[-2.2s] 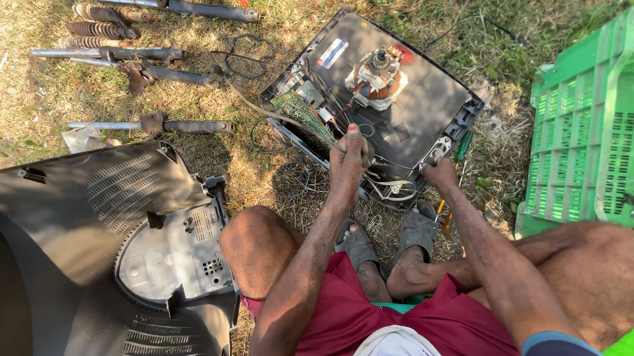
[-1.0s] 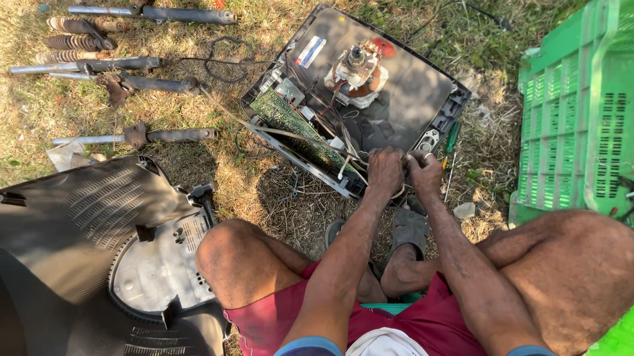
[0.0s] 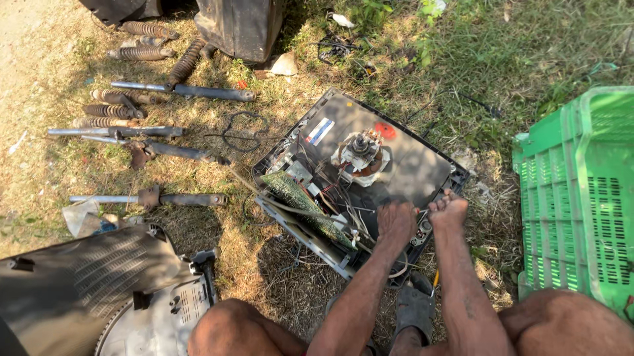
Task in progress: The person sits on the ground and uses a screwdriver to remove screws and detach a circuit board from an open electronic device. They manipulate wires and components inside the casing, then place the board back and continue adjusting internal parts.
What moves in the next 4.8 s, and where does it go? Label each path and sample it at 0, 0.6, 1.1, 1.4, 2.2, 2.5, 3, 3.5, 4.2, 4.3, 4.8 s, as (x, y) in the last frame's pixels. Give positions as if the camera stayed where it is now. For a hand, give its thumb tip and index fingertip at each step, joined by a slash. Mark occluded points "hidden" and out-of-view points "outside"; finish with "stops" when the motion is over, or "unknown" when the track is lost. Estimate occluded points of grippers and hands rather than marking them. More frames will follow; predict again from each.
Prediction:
opened CRT television with picture tube: (365, 180) (365, 180) (365, 180) (365, 180) (362, 190) (361, 196) (357, 188) (299, 176) (304, 183) (302, 184) (305, 175)
green circuit board with wires: (305, 208) (305, 208) (305, 208) (305, 208) (302, 214) (303, 212) (300, 200) (240, 146) (238, 153) (237, 154) (244, 145)
left hand: (416, 208)/(410, 210) (423, 224)/(417, 224) (409, 211)/(406, 215) (412, 231)/(411, 229) (410, 255)/(410, 238) (358, 265)/(321, 261) (340, 250)/(307, 241) (218, 198)/(200, 182) (349, 247)/(337, 242) (349, 243)/(351, 247) (343, 220)/(333, 236)
right hand: (452, 186)/(448, 183) (450, 186)/(444, 184) (440, 202)/(435, 199) (441, 236)/(442, 240) (413, 239)/(409, 233) (411, 211)/(420, 220) (399, 188)/(402, 196) (324, 213)/(329, 220) (353, 229)/(357, 245) (353, 230)/(358, 247) (365, 216)/(373, 237)

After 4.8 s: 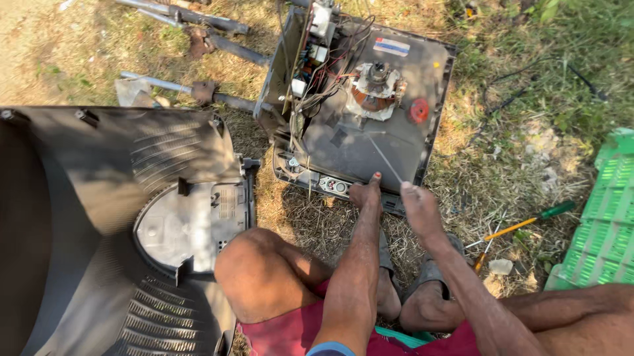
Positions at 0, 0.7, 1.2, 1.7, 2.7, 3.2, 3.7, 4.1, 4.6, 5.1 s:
green circuit board with wires: (309, 61) (306, 57) (306, 57) (310, 30) (318, 91) stops
left hand: (382, 169)/(365, 182) (379, 154)/(385, 153) (319, 93)/(327, 84) (298, 4)/(309, 15) (366, 105)/(364, 66) (353, 108)/(355, 64) (360, 104)/(357, 83) (361, 100)/(357, 78) (376, 123)/(357, 98) (361, 134)/(350, 98)
right hand: (409, 171)/(410, 193) (404, 183)/(398, 187) (415, 188)/(418, 187) (406, 198)/(410, 198) (416, 154)/(420, 144) (410, 173)/(423, 175) (413, 212)/(414, 215) (412, 208)/(409, 210) (455, 213)/(452, 219) (473, 254)/(488, 254)

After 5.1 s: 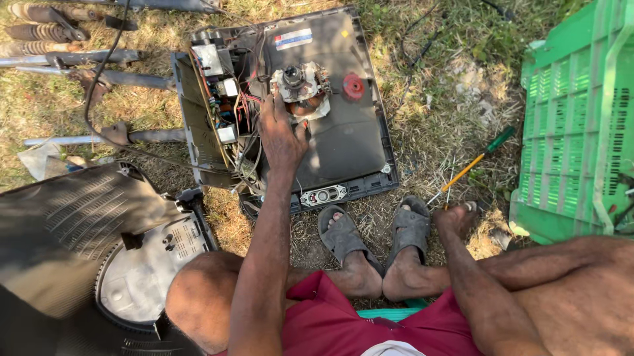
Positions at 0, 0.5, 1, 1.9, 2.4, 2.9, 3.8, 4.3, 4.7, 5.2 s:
long screwdriver with green handle and yellow shaft: (472, 165) (415, 158) (378, 179) (354, 154) (348, 156) stops
left hand: (300, 124)/(274, 94) (387, 123)/(384, 105) (317, 77)/(298, 44) (331, 85)/(317, 52) (333, 84)/(317, 51) (345, 105)/(348, 116) (341, 98)/(349, 99) (335, 98)/(345, 99) (345, 104)/(346, 87) (343, 102)/(338, 91)
right hand: (446, 202)/(460, 197) (401, 144)/(401, 139) (366, 176)/(367, 180) (355, 165)/(348, 158) (351, 161)/(340, 156) (348, 164)/(343, 160) (354, 193)/(334, 200) (358, 190)/(343, 190) (361, 184)/(346, 187) (359, 184)/(341, 190)

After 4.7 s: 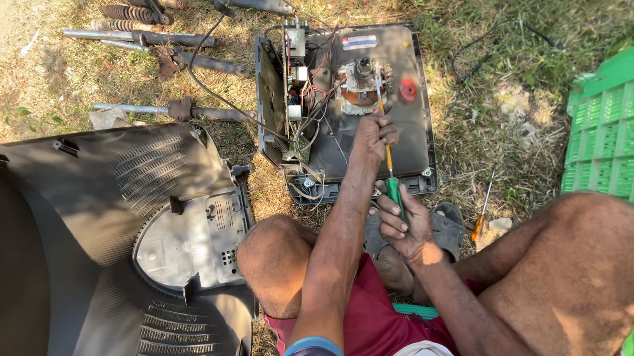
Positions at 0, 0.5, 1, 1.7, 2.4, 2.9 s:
left hand: (390, 110)/(393, 95) (389, 108)/(386, 97) (384, 103)/(380, 97) (381, 99)/(389, 97) (385, 112)/(379, 112) (394, 113)/(389, 113)
right hand: (396, 186)/(380, 188) (396, 185)/(377, 189) (390, 186)/(375, 187) (380, 188)/(378, 186) (388, 182)/(396, 177) (387, 184)/(398, 182)

